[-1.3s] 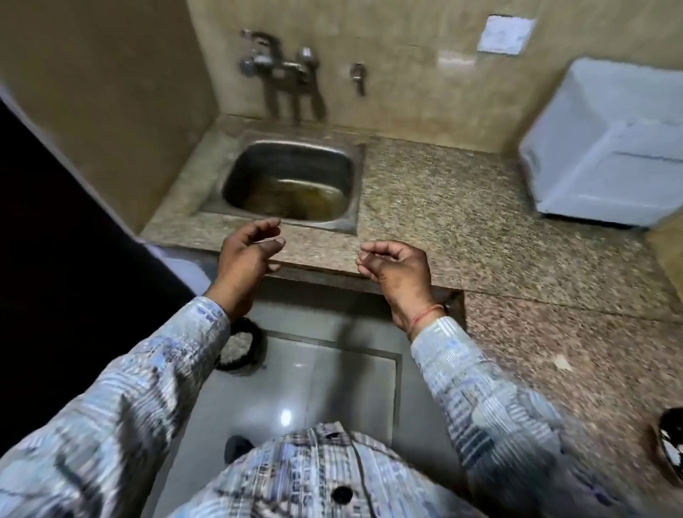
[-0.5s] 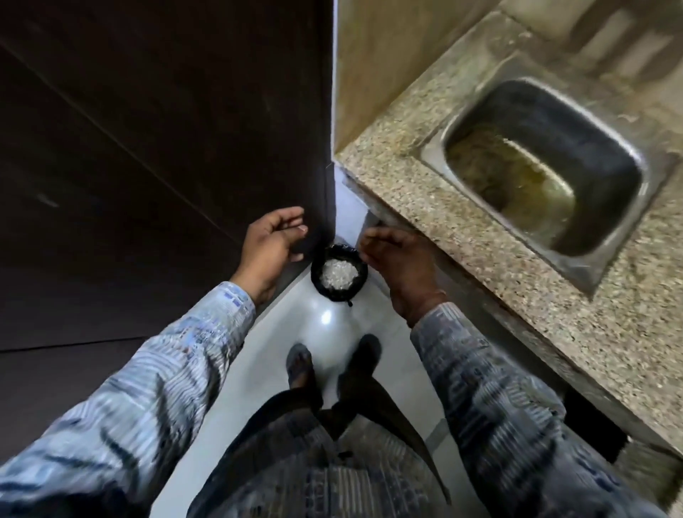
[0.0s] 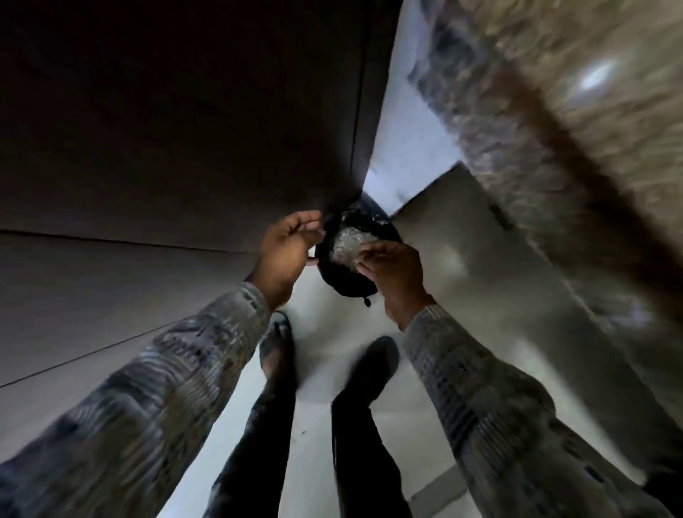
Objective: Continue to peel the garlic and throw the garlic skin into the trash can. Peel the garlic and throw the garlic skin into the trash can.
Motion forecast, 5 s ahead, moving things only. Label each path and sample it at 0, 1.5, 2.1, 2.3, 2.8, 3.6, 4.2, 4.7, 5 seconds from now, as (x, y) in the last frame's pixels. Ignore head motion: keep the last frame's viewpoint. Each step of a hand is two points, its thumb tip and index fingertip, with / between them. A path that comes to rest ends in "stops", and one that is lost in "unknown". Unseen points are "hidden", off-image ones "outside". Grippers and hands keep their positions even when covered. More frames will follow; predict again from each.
left hand: (316, 238)/(324, 222) (422, 370)/(431, 304) unknown
right hand: (360, 261)/(361, 258) (429, 434)/(476, 325) unknown

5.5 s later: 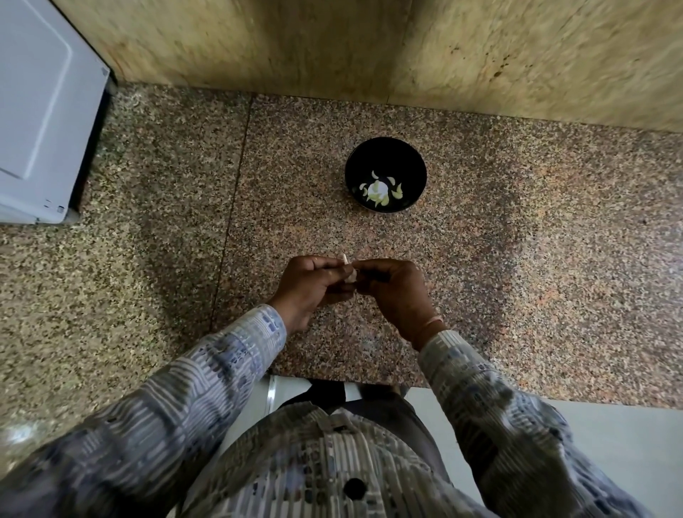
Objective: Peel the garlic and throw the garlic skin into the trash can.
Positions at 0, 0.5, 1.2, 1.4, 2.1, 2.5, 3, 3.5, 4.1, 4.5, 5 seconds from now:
small garlic bulb with stem: (349, 272) (312, 264) stops
garlic clove: hidden (362, 285) hidden hidden hidden hidden hidden hidden (360, 281) (384, 277) (401, 283)
left hand: (349, 271)/(350, 269) (326, 268)/(318, 253) (352, 293)/(348, 288) (348, 289)/(351, 285) (351, 293)/(356, 284) (347, 291)/(350, 287) (341, 292)/(348, 290) (342, 292)/(348, 290) (356, 286)/(357, 282) (378, 283)/(382, 281) (394, 284)/(398, 284)
right hand: (359, 282)/(354, 268) (363, 295)/(362, 286) (359, 281)/(358, 285) (361, 282)/(359, 285) (359, 294)/(359, 292) (362, 287)/(362, 288) (360, 292)/(358, 294) (360, 288)/(360, 291) (371, 289)/(369, 286) (392, 283)/(388, 277) (416, 284)/(407, 279)

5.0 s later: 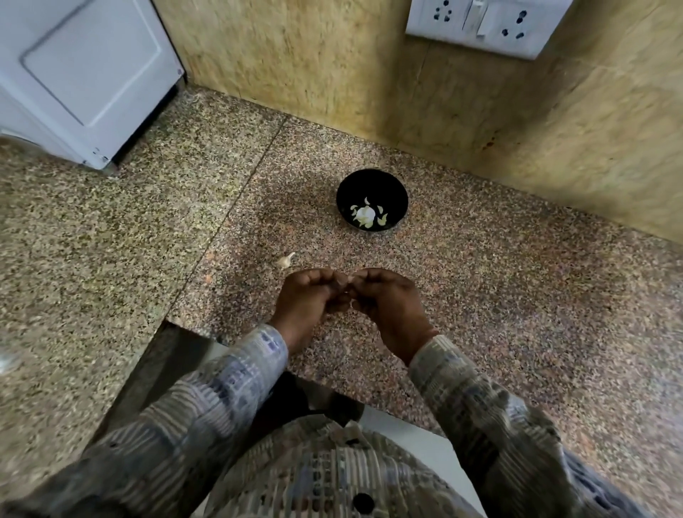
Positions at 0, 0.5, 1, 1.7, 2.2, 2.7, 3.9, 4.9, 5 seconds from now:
garlic clove: (350, 284) (351, 285) (346, 285) (335, 281) (318, 264) stops
left hand: (343, 283)/(346, 283) (342, 279)/(342, 277) (335, 283)/(336, 282) (323, 283)/(326, 283) (317, 284)/(319, 282) (306, 283)/(313, 278) outside outside outside
right hand: (361, 286)/(355, 282) (360, 283)/(358, 280) (351, 284)/(347, 283) (344, 284)/(341, 283) (336, 296)/(331, 291) (315, 279)/(316, 272) (70, 455)/(52, 460) outside outside

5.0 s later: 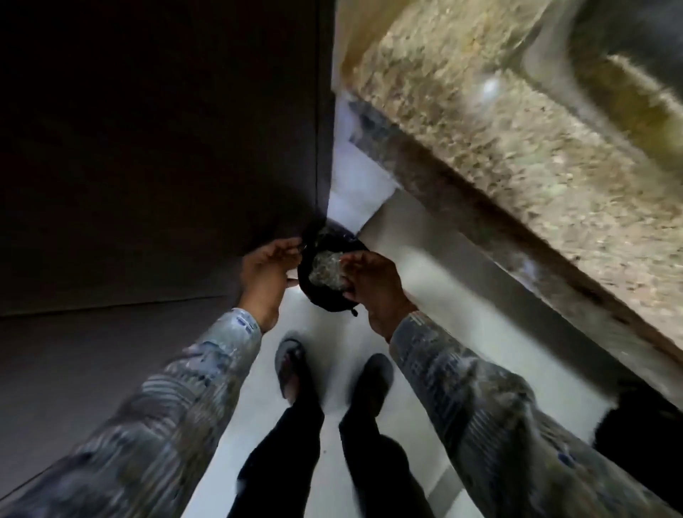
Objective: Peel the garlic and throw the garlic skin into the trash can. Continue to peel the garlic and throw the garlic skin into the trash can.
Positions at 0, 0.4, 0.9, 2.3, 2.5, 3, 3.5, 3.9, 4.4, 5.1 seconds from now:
left hand: (291, 262)/(300, 246) (301, 270)/(306, 262) (316, 276)/(318, 263) unknown
right hand: (344, 269)/(340, 266) (330, 275)/(330, 274) (331, 281)/(332, 257) unknown

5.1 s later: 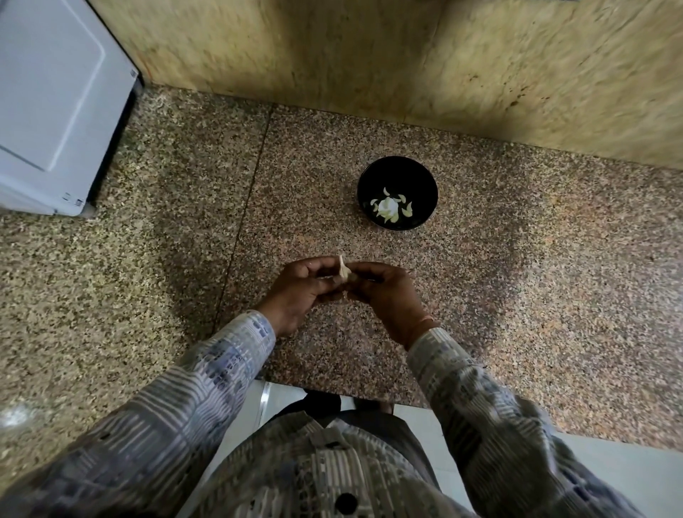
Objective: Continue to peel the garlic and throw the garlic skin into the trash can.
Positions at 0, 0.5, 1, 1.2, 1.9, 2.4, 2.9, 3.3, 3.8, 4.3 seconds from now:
small garlic bulb with stem: (344, 272) (339, 277) (340, 284) (319, 278) (319, 267) stops
garlic clove: hidden hidden (351, 287) (356, 295) hidden hidden hidden hidden (365, 289) (393, 267)
left hand: (342, 279)/(342, 262) (339, 278)/(339, 272) (334, 281)/(335, 278) (323, 273)/(319, 274) (350, 292)/(355, 292) (344, 295)/(352, 297) (346, 299)/(353, 300) (347, 299)/(352, 299) (355, 288)/(359, 285) (373, 270)/(379, 263)
right hand: (350, 279)/(347, 269) (347, 285)/(349, 277) (361, 287)/(359, 280) (363, 297)/(355, 292) (357, 291)/(356, 297) (361, 288)/(371, 294) (365, 296)/(371, 301) (364, 299)/(366, 304) (373, 294)/(370, 293) (397, 270)/(397, 269)

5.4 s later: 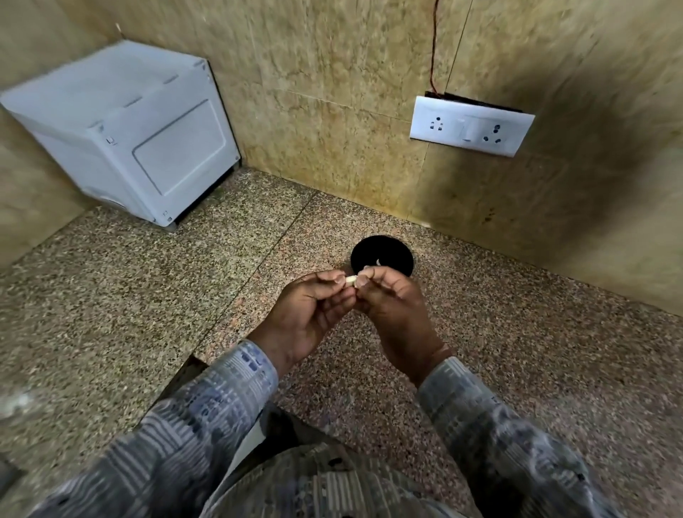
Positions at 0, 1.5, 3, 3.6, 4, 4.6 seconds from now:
garlic clove: (351, 280) (343, 313) (342, 309) hidden hidden hidden
left hand: (340, 288)/(340, 278) (314, 345)/(315, 343) (299, 348)/(298, 340) (181, 418)/(174, 408) outside outside
right hand: (360, 283)/(354, 283) (346, 321)/(346, 318) (335, 361)/(329, 360) (223, 387)/(218, 374) outside outside

